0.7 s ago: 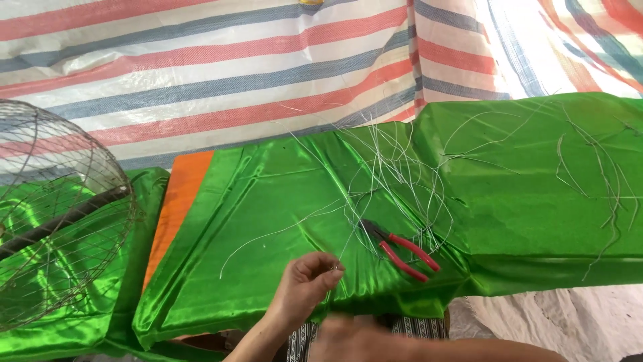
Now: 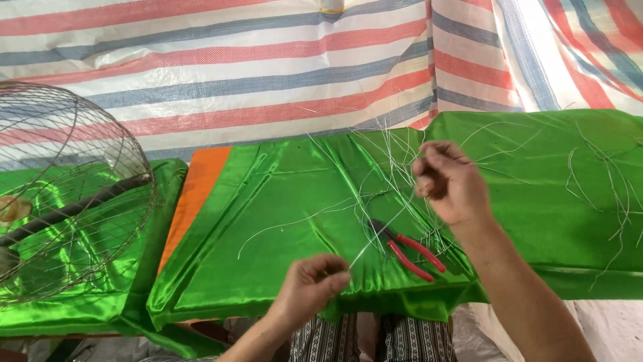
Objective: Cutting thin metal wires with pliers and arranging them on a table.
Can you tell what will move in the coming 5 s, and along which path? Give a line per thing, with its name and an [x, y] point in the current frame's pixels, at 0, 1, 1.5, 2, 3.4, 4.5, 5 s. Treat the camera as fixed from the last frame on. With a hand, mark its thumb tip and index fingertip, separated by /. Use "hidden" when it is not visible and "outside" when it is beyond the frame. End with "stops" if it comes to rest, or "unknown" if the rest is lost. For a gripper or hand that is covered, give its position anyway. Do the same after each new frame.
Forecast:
long thin silver wire: [386, 225] [308, 223] [309, 235] [329, 229] [364, 198] [407, 186] [421, 197]
left hand: [343, 275]/[348, 274] [298, 237]/[303, 205] [308, 247]/[305, 201] [310, 249]/[327, 267] [345, 275]/[346, 266] [326, 298]/[349, 294] [360, 322]/[375, 327]
right hand: [431, 154]/[427, 151] [327, 227]/[316, 221] [313, 238]/[308, 229] [344, 202]/[346, 208] [388, 143]/[392, 154] [500, 38]/[498, 34] [483, 42]/[483, 47]

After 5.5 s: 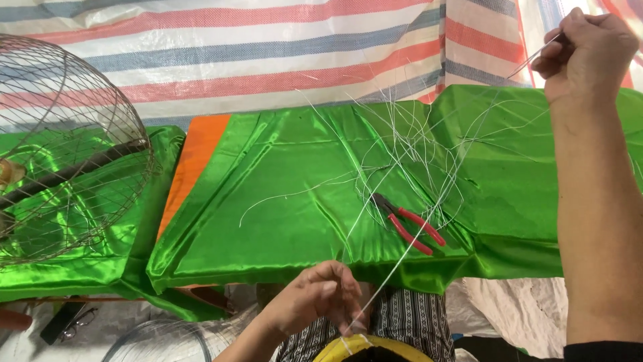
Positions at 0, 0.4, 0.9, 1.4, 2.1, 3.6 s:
long thin silver wire: [442, 196] [438, 194] [436, 182] [441, 174] [431, 179] [494, 180]
left hand: [340, 286]/[350, 293] [343, 332]/[344, 317] [338, 289]/[338, 298] [337, 289]/[338, 294] [332, 287]/[336, 290] [306, 249]/[312, 257]
right hand: [563, 19]/[568, 21] [561, 34]/[566, 38] [558, 50]/[563, 52] [546, 65]/[544, 63] [548, 79]/[549, 79] [592, 136]/[594, 128]

